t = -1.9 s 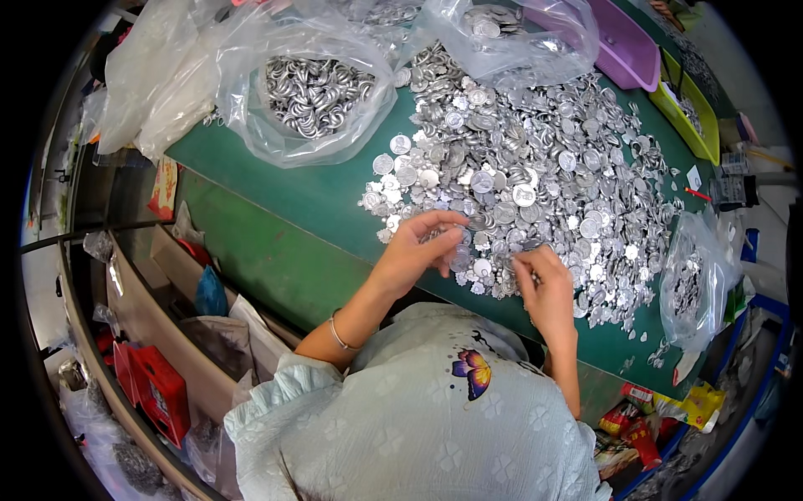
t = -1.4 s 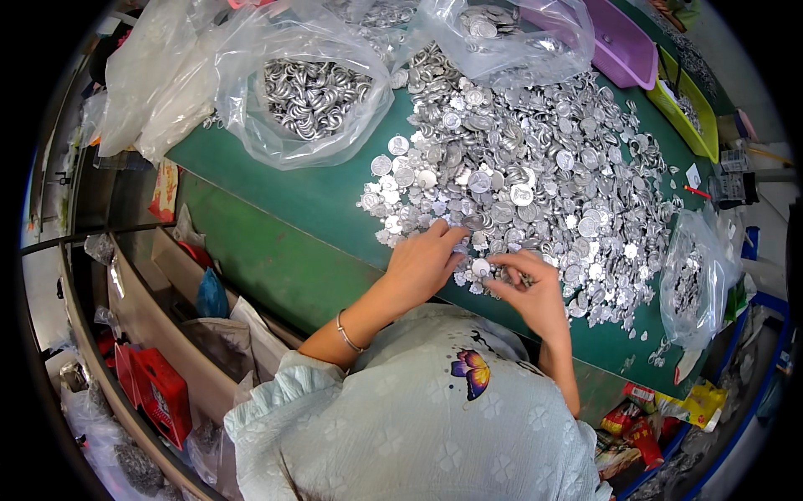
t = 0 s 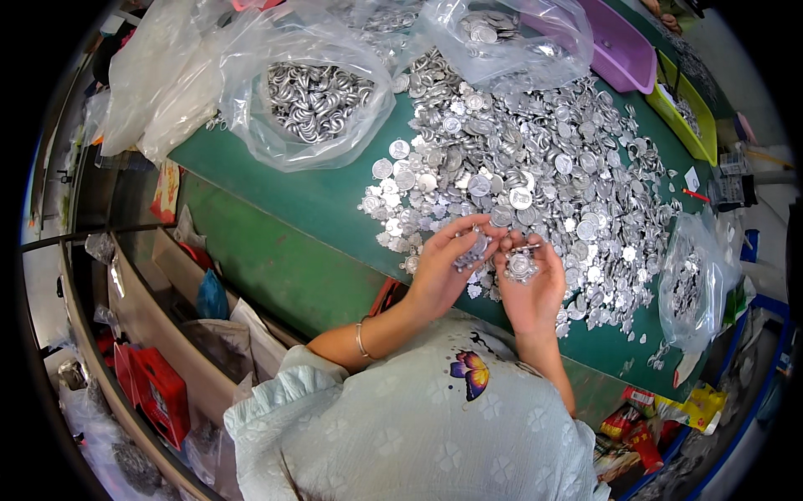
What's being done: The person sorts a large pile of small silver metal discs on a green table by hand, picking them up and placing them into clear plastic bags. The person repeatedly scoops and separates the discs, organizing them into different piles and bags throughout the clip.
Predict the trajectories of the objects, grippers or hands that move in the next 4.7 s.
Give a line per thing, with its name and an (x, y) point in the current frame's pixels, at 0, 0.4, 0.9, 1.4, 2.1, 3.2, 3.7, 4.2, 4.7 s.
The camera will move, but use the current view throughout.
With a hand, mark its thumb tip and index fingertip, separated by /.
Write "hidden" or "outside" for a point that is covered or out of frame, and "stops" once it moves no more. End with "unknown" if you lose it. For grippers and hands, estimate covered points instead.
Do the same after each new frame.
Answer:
handful of silver metal pieces: (521, 264) (531, 262) (696, 295) hidden hidden hidden hidden hidden hidden
handful of silver metal pieces: hidden hidden hidden hidden hidden (631, 310) (627, 265) hidden hidden
left hand: (473, 237)/(487, 217) (547, 284)/(561, 238) (411, 196)/(436, 182) (442, 224)/(449, 209) (418, 205)/(397, 173) (583, 229)/(594, 206) (586, 204)/(589, 190) (610, 244)/(621, 231) (629, 217)/(629, 225)
right hand: (552, 246)/(534, 238) (545, 234)/(527, 218) (710, 310)/(702, 280) (599, 299)/(611, 278) (638, 295)/(634, 294) (648, 293)/(635, 292) (619, 251)/(625, 251) (650, 276)/(645, 266) (656, 270)/(645, 263)

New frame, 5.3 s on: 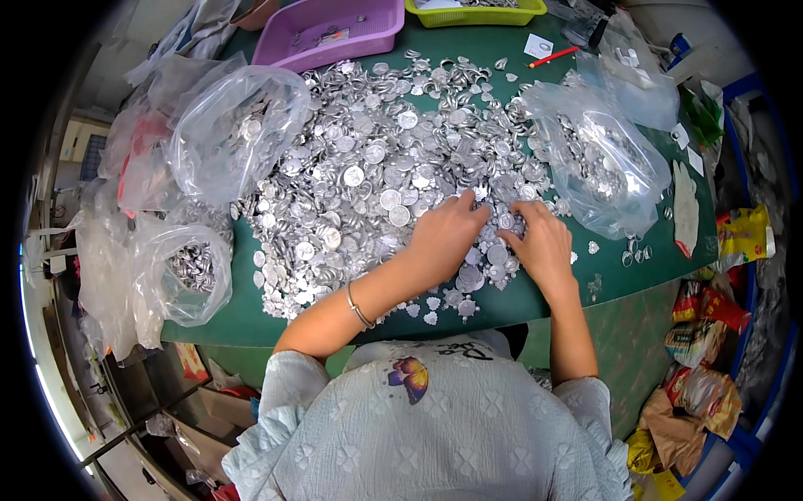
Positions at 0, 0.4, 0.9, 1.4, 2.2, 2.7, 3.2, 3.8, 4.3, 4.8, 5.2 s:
handful of silver metal pieces: (439, 196) (443, 204) (447, 215) (462, 256) (470, 297) (478, 297) (490, 270) (589, 159) hidden hidden hidden
handful of silver metal pieces: hidden hidden (566, 236) (568, 253) (557, 253) (549, 253) hidden hidden hidden hidden hidden
left hand: (468, 229)/(481, 215) (462, 226)/(477, 217) (454, 187)/(466, 193) (473, 232)/(486, 237) (487, 285)/(501, 267) (490, 287)/(512, 274) (478, 238)/(503, 240) (573, 126)/(589, 135) (523, 226)/(536, 198) (477, 274)/(489, 258) (478, 229)/(486, 216)
right hand: (504, 232)/(516, 209) (503, 233)/(513, 208) (576, 214)/(568, 208) (545, 244)/(545, 229) (557, 222)/(560, 212) (568, 234)/(553, 226) (472, 263)/(477, 241) (544, 254)/(574, 231) (546, 231)/(557, 207) (491, 254)/(488, 236) (512, 225)/(521, 215)

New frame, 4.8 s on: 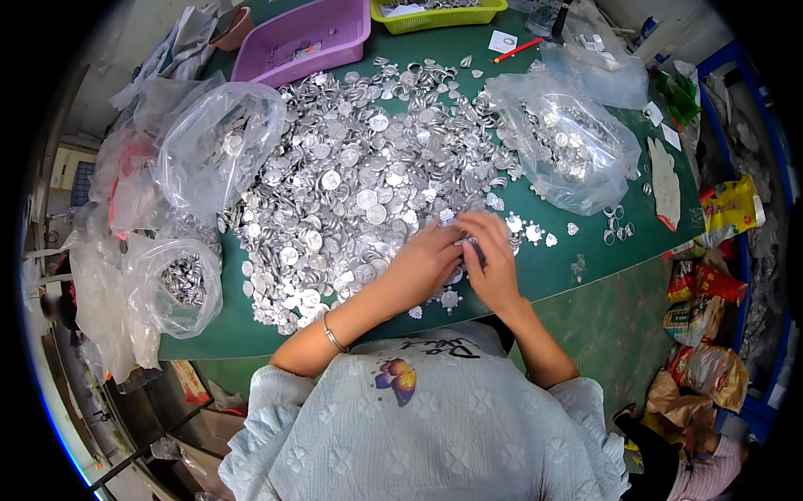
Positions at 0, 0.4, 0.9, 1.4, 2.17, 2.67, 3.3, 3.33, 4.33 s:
handful of silver metal pieces: hidden hidden (516, 210) (526, 218) (541, 229) (540, 225) (534, 218) (536, 222) (544, 224)
left hand: (457, 264)/(467, 247) (453, 220)/(460, 206) (445, 219)/(466, 200) (441, 221)/(470, 204) (449, 213)/(480, 196) (449, 206)/(472, 196) (461, 226)/(467, 213) (461, 231)/(467, 215) (460, 227)/(462, 241)
right hand: (469, 242)/(463, 225) (487, 213)/(496, 203) (521, 205)/(520, 195) (481, 228)/(497, 217) (548, 200)/(539, 204) (526, 222)/(530, 210) (524, 219)/(529, 214) (533, 220)/(534, 214) (546, 221)/(553, 222)

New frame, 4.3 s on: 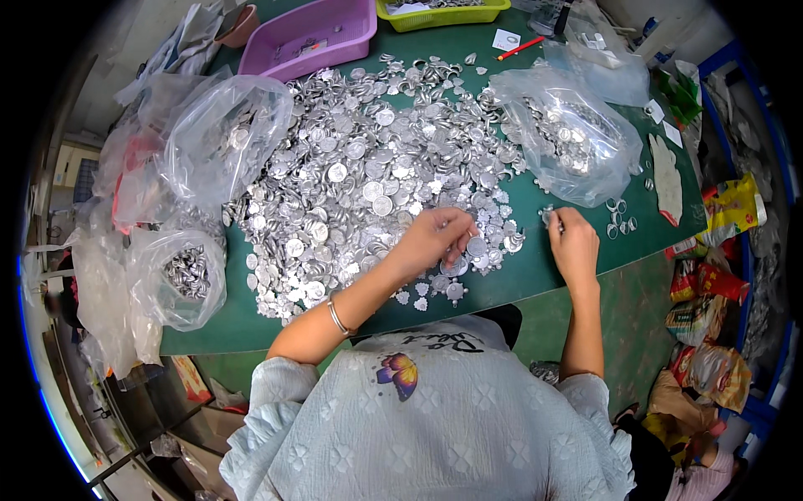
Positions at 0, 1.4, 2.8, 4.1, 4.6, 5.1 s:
handful of silver metal pieces: (548, 218) (531, 198) (517, 196) (514, 247) (510, 255) (486, 260)
handful of silver metal pieces: hidden hidden (417, 246) hidden (445, 286) (392, 266)
left hand: (466, 219)/(468, 233) (449, 248)/(471, 232) (425, 211)/(437, 224) (449, 306)/(455, 281) (457, 299)/(452, 277) (380, 246)/(405, 238)
right hand: (550, 215)/(557, 216) (533, 173)/(524, 175) (506, 190)/(507, 183) (508, 237)/(496, 232) (514, 223)/(496, 240) (448, 300)/(438, 277)

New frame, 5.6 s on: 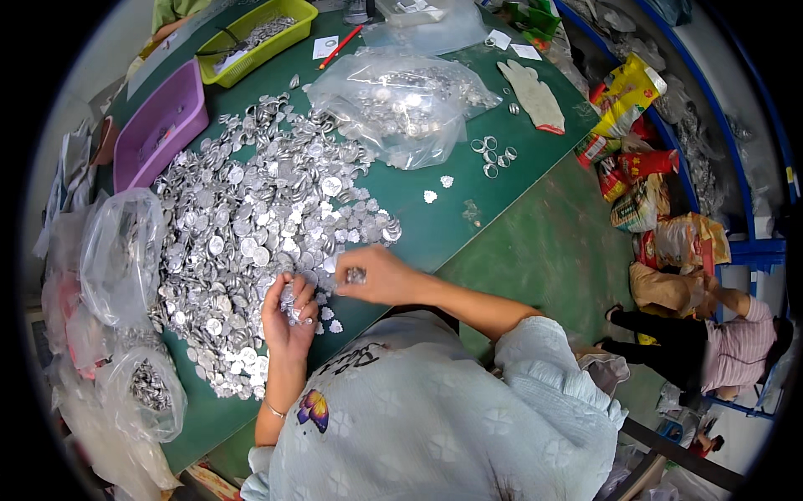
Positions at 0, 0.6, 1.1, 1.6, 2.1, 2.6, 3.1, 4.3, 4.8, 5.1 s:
handful of silver metal pieces: (294, 302) (333, 270) (323, 249) (324, 233) (327, 195) (359, 181) (392, 102) hidden hidden hidden
bunch of silver metal rings: hidden hidden hidden hidden hidden hidden hidden (390, 198) (371, 183) (342, 184)
left hand: (280, 275)/(288, 281) (304, 247)/(330, 233) (308, 232)/(334, 218) (295, 221)/(318, 202) (311, 185)/(332, 159) (351, 158)/(366, 152) (393, 84)/(407, 72) (302, 302)/(286, 282) (284, 237)/(270, 214) (286, 191)/(279, 165)
right hand: (343, 291)/(346, 280) (316, 268)/(314, 255) (313, 251)/(310, 208) (406, 205)/(399, 200) (425, 203)/(421, 202) (429, 206)/(423, 207) (432, 202)/(425, 206) (381, 203)/(372, 192) (352, 197)/(364, 188) (351, 156)/(333, 171)

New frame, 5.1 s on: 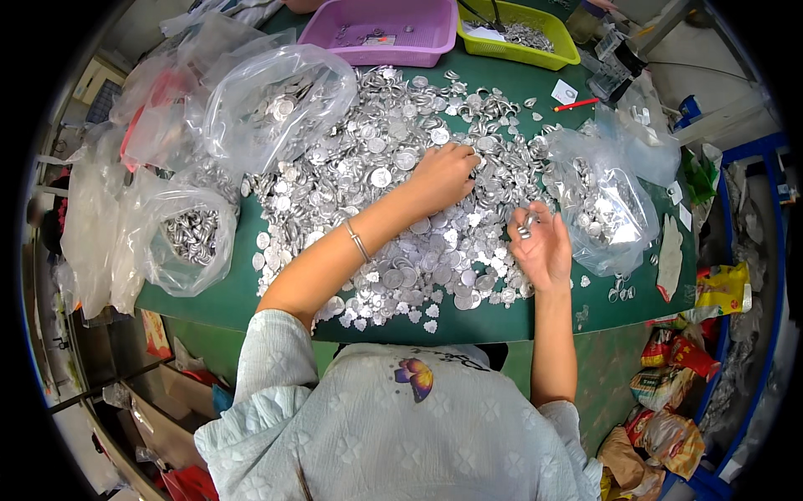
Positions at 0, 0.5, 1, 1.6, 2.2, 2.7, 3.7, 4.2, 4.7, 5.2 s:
bunch of silver metal rings: (527, 225) (530, 223) (533, 220) hidden hidden hidden hidden hidden hidden (401, 308)
left hand: (467, 183)/(477, 159) (466, 180)/(475, 165) (466, 162)/(470, 151) (464, 165)/(471, 157) (471, 160)/(470, 154) (474, 162)/(480, 153) (445, 180)/(458, 168) (426, 185)/(441, 164) (403, 204)/(414, 187) (405, 268)/(421, 273)
right hand: (551, 212)/(529, 210) (488, 213)/(493, 204) (538, 203)/(535, 215) (497, 199)/(502, 190) (497, 195)/(503, 182) (497, 200)/(503, 197) (517, 196)/(519, 202) (516, 188)/(516, 200) (531, 206)/(523, 230) (409, 303)/(405, 296)

